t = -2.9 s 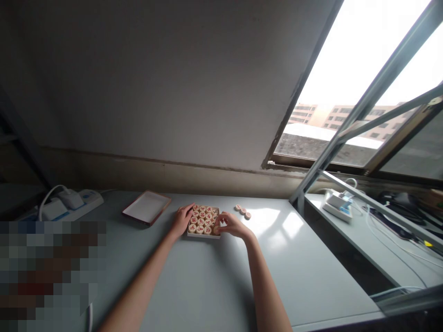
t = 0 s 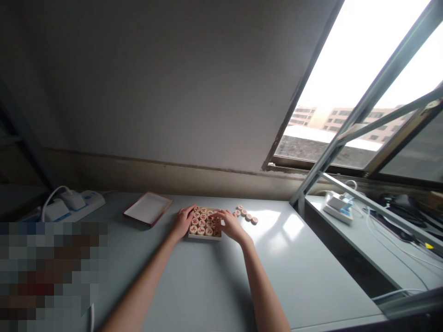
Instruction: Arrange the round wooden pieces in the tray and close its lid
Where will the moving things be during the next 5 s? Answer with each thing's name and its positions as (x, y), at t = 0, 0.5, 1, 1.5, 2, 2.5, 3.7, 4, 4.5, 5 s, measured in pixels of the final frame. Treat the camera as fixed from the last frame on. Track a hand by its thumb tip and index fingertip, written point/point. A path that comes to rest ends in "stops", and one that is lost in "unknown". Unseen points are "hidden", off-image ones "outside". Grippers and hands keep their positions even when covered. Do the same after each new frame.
round wooden chess piece: hidden (214, 217) (231, 218) (243, 219) (243, 219) (243, 219) hidden hidden hidden hidden
round wooden chess piece: hidden hidden hidden (208, 220) (243, 224) (250, 225) hidden hidden hidden hidden
round wooden chess piece: hidden hidden hidden hidden hidden (207, 230) (247, 227) hidden hidden hidden
right hand: (217, 223)/(211, 217) (215, 220)/(213, 215) (230, 218)/(229, 215) (210, 223)/(205, 217) (245, 222)/(242, 215) (212, 234)/(208, 230) (245, 224)/(246, 209) (233, 214)/(228, 206) (255, 220)/(252, 211) (256, 215)/(254, 209)

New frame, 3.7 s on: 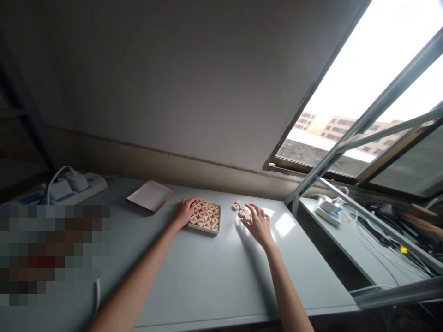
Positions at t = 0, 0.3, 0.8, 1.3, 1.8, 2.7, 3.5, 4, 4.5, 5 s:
round wooden chess piece: hidden hidden hidden hidden hidden hidden (205, 207) (249, 212) hidden hidden
round wooden chess piece: hidden hidden hidden hidden hidden hidden hidden hidden (203, 214) (230, 212)
right hand: (243, 218)/(246, 205) (232, 208)/(228, 200) (252, 215)/(250, 207) (253, 211)/(251, 205) (248, 208)/(249, 202) (206, 206)/(204, 201) (209, 212)/(204, 206) (250, 211)/(248, 211) (207, 219)/(204, 213) (229, 214)/(230, 210)

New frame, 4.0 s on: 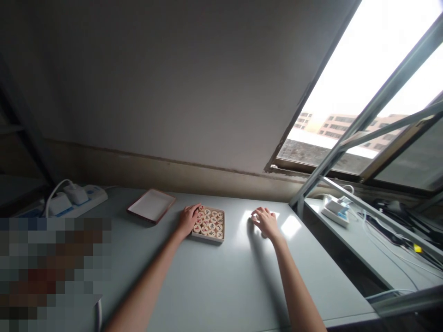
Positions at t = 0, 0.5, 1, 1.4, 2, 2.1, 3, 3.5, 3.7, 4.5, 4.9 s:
round wooden chess piece: hidden (207, 223) (234, 219) hidden hidden hidden hidden hidden hidden hidden hidden
round wooden chess piece: hidden hidden hidden hidden hidden hidden hidden (204, 208) (231, 206) (257, 215) hidden
round wooden chess piece: hidden hidden hidden hidden hidden hidden hidden hidden hidden (200, 213) (256, 220)
right hand: (254, 216)/(253, 216) (211, 227)/(208, 221) (234, 221)/(234, 216) (232, 227)/(227, 221) (248, 227)/(247, 223) (256, 228)/(254, 221) (205, 213)/(198, 205) (205, 211)/(203, 205) (231, 207)/(230, 205) (206, 218)/(205, 214) (260, 220)/(257, 218)

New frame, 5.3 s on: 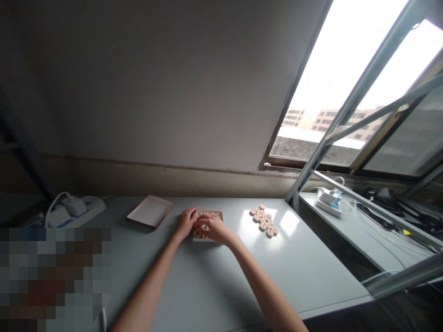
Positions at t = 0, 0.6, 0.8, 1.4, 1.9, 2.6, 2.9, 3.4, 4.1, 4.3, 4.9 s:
square tray box of wooden pieces: (208, 227) (208, 226) (209, 227) (209, 226) (208, 227) (213, 234) (210, 232) (205, 232) stops
round wooden chess piece: (197, 228) (248, 221) hidden hidden hidden hidden hidden hidden hidden hidden hidden
round wooden chess piece: hidden hidden hidden (198, 232) (256, 230) (264, 233) (264, 233) (264, 233) (264, 233) hidden hidden
round wooden chess piece: hidden hidden hidden hidden hidden hidden hidden (215, 220) (224, 208) (234, 215) hidden
right hand: (202, 230)/(195, 228) (249, 222)/(247, 221) (245, 222)/(241, 219) (201, 236)/(196, 228) (258, 230)/(257, 226) (216, 222)/(216, 217) (220, 221)/(221, 217) (214, 220)/(216, 217) (224, 208)/(226, 209) (233, 211)/(235, 212) (248, 213)/(245, 207)

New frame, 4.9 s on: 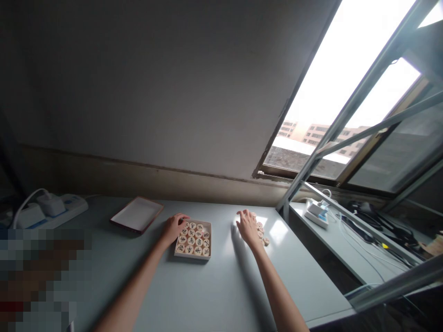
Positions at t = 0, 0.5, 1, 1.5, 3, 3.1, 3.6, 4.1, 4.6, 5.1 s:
round wooden chess piece: hidden (206, 233) (220, 228) (244, 221) hidden hidden hidden hidden hidden hidden
round wooden chess piece: hidden hidden hidden hidden hidden hidden hidden (205, 256) (203, 251) (230, 240)
right hand: (239, 220)/(237, 215) (205, 236)/(207, 230) (219, 226)/(220, 224) (241, 222)/(241, 217) (240, 231)/(241, 229) (241, 231)/(243, 231) (247, 233)/(249, 229) (216, 237)/(213, 233) (205, 256)/(204, 252) (229, 238)/(229, 237)

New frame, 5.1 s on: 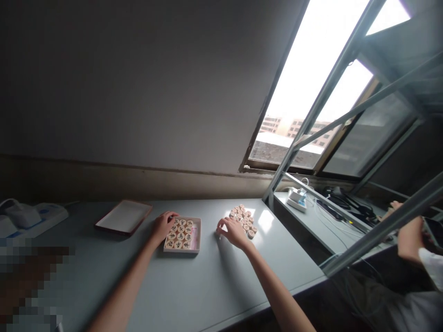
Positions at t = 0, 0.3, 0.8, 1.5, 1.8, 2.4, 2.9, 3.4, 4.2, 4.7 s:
round wooden chess piece: hidden hidden hidden (204, 216) (229, 220) hidden hidden hidden hidden hidden
round wooden chess piece: hidden hidden hidden hidden hidden (189, 229) (234, 222) hidden hidden hidden
round wooden chess piece: hidden hidden hidden hidden hidden hidden hidden (186, 241) (236, 227) hidden
right hand: (218, 229)/(218, 228) (225, 229)/(225, 228) (203, 229)/(199, 224) (205, 217)/(205, 212) (230, 215)/(225, 208) (190, 234)/(186, 230) (236, 223)/(233, 216) (192, 244)/(187, 239) (240, 230)/(233, 222) (186, 252)/(181, 244)

